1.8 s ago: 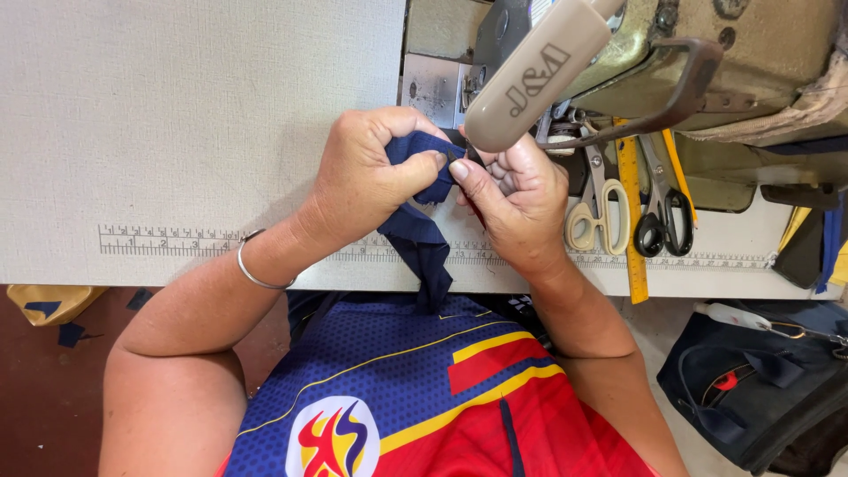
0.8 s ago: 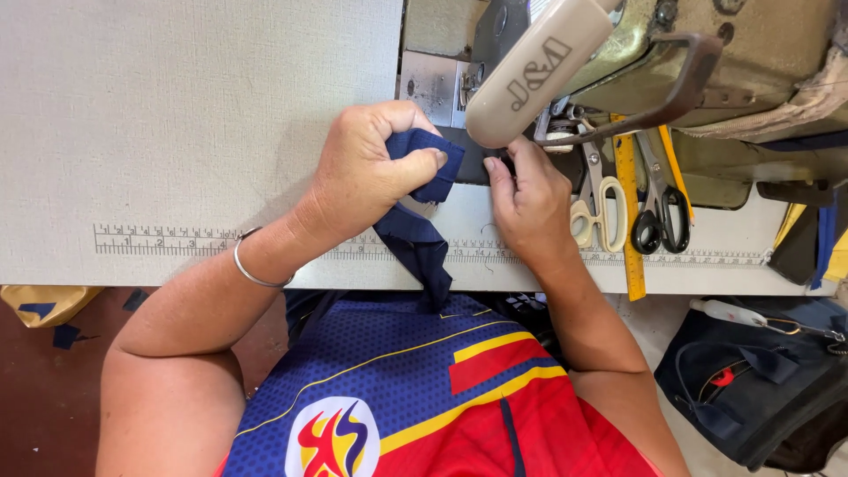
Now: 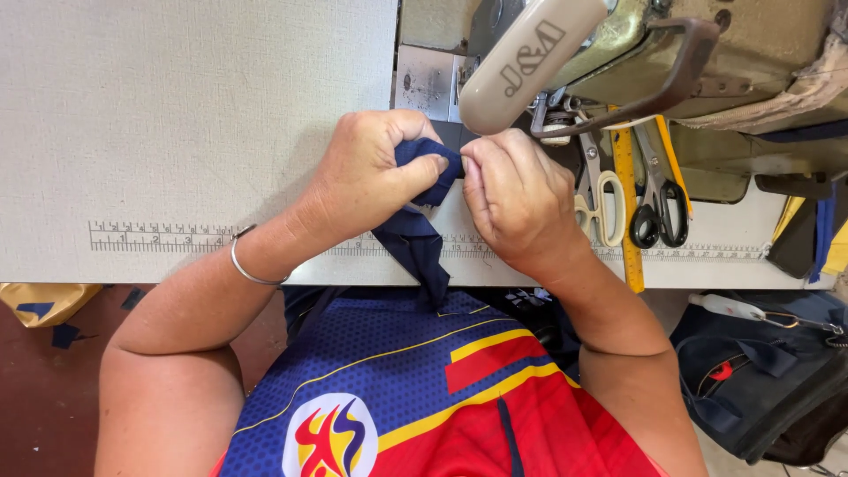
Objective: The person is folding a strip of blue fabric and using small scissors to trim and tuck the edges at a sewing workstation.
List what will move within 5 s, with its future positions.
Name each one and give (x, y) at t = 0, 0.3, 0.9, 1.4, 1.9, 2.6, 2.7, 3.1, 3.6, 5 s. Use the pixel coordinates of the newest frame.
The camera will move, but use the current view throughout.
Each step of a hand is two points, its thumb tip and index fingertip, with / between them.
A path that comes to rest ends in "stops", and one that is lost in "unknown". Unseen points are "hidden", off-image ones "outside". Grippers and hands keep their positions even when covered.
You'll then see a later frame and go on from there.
navy blue fabric strip: (415, 205) (413, 206) (387, 187) (394, 195) (395, 196) (423, 145) (417, 141) (416, 136) (410, 133) (443, 184)
left hand: (438, 159)/(443, 164) (432, 151)/(439, 162) (405, 129)/(403, 141) (422, 139)/(425, 152) (423, 147)/(423, 155) (440, 170)/(436, 181) (437, 177)/(439, 187) (440, 168)/(429, 184) (442, 166)/(421, 190) (431, 167)/(436, 179)
right hand: (469, 158)/(464, 146) (467, 162)/(465, 155) (485, 184)/(478, 192) (471, 156)/(465, 139) (469, 159)/(468, 160) (475, 186)/(498, 184) (474, 189)/(490, 191) (469, 199)/(490, 201) (472, 191)/(463, 193) (495, 186)/(483, 178)

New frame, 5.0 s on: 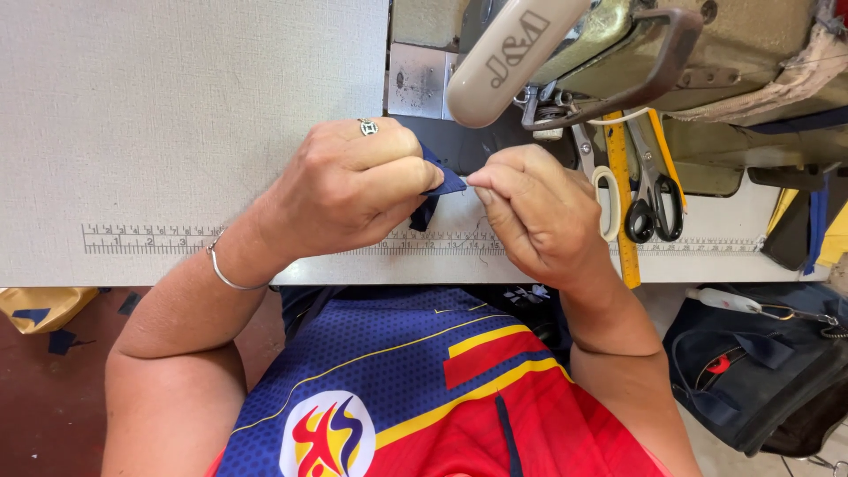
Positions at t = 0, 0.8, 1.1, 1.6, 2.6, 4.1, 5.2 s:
navy blue fabric strip: (435, 183) (500, 238) (450, 194) (404, 189) (410, 207) (434, 203) (395, 189)
small red-handled thread snips: hidden (574, 271) hidden hidden hidden hidden (503, 155)
left hand: (423, 167)/(428, 178) (557, 227)/(553, 215) (490, 155)/(484, 161) (428, 141)/(429, 136) (437, 152)/(439, 163) (432, 148)/(420, 168) (423, 133)/(422, 148)
right hand: (486, 184)/(475, 177) (564, 335)/(552, 333) (517, 221)/(511, 193) (453, 155)/(453, 182) (463, 155)/(448, 156) (463, 143)/(451, 144) (501, 154)/(499, 151)

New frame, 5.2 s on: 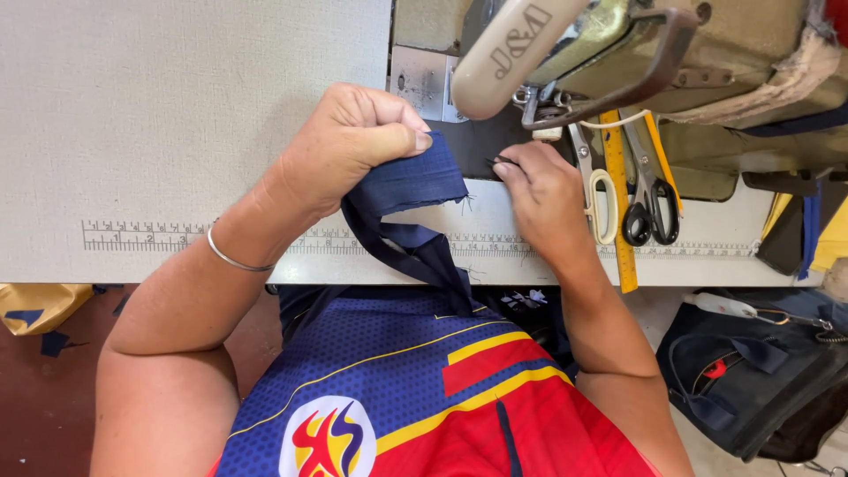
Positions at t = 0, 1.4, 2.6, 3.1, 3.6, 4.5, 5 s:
navy blue fabric strip: (398, 196) (421, 212) (419, 211) (421, 213) (421, 213) (411, 125) (410, 124)
small red-handled thread snips: (505, 163) (478, 174) (484, 176) (466, 172) (484, 161) (516, 198) (487, 206)
left hand: (427, 140)/(426, 156) (434, 153)/(431, 175) (430, 158)/(432, 176) (427, 169)/(427, 184) (436, 172)/(436, 185) (439, 163)/(430, 180) (443, 162)/(429, 183)
right hand: (503, 162)/(501, 159) (462, 174)/(464, 146) (473, 179)/(467, 138) (460, 183)/(450, 142) (484, 170)/(471, 134) (481, 180)/(476, 145) (479, 182)/(468, 178)

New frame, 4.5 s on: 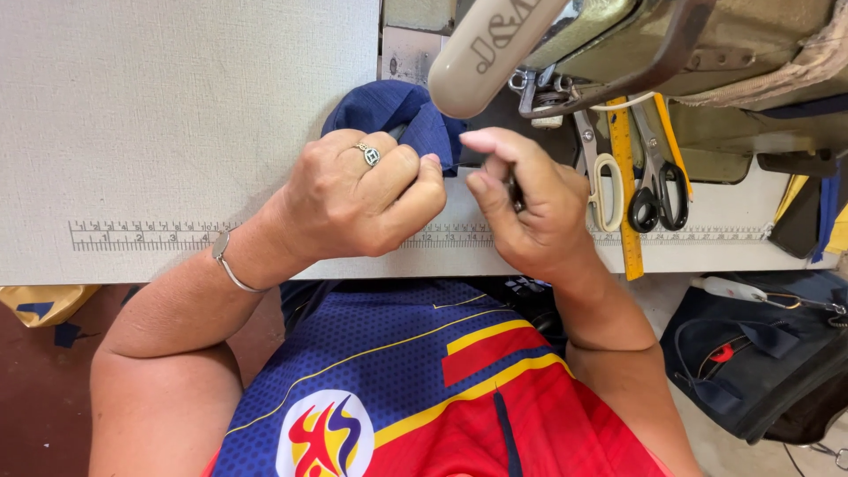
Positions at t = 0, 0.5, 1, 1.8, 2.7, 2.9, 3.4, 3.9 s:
navy blue fabric strip: (400, 117) (400, 115) (400, 107) (409, 161) (422, 192) (445, 199) (414, 217) (359, 267)
small red-handled thread snips: (514, 192) (484, 200) (517, 187) (497, 154) hidden hidden hidden hidden
left hand: (431, 158)/(423, 175) (435, 157)/(422, 178) (431, 145)/(419, 164) (414, 111)/(415, 139) (429, 146)/(443, 148) (435, 200)/(414, 175) (374, 246)/(378, 224) (312, 214)/(297, 232)
right hand: (477, 173)/(472, 136) (475, 175)/(463, 171) (479, 189)/(471, 148) (488, 165)/(507, 124) (458, 211)/(453, 201) (461, 253)/(453, 246) (440, 280)/(429, 237) (443, 224)/(452, 222)

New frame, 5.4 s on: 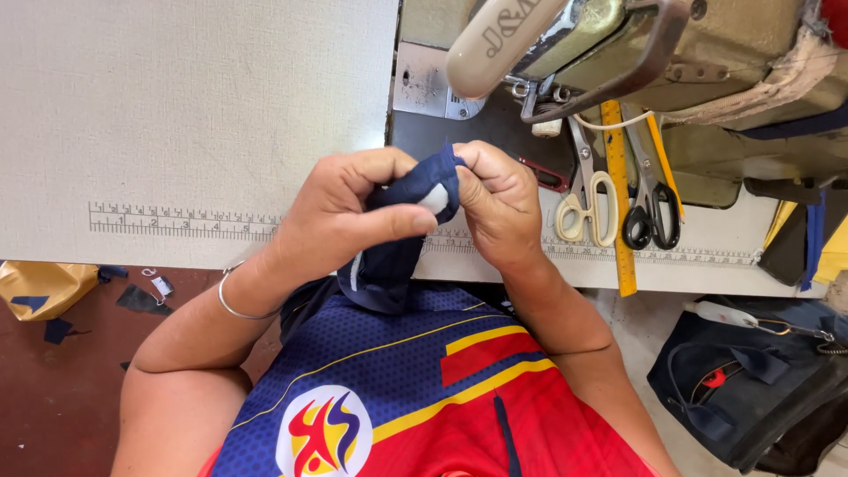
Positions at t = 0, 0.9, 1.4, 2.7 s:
navy blue fabric strip: (404, 219) (437, 224) (389, 169) (270, 129)
left hand: (433, 210)/(429, 196) (435, 212)/(451, 186) (399, 157)/(368, 72) (227, 115)/(198, 73)
right hand: (454, 158)/(443, 183) (457, 144)/(450, 159) (435, 187)/(412, 144) (479, 137)/(463, 119)

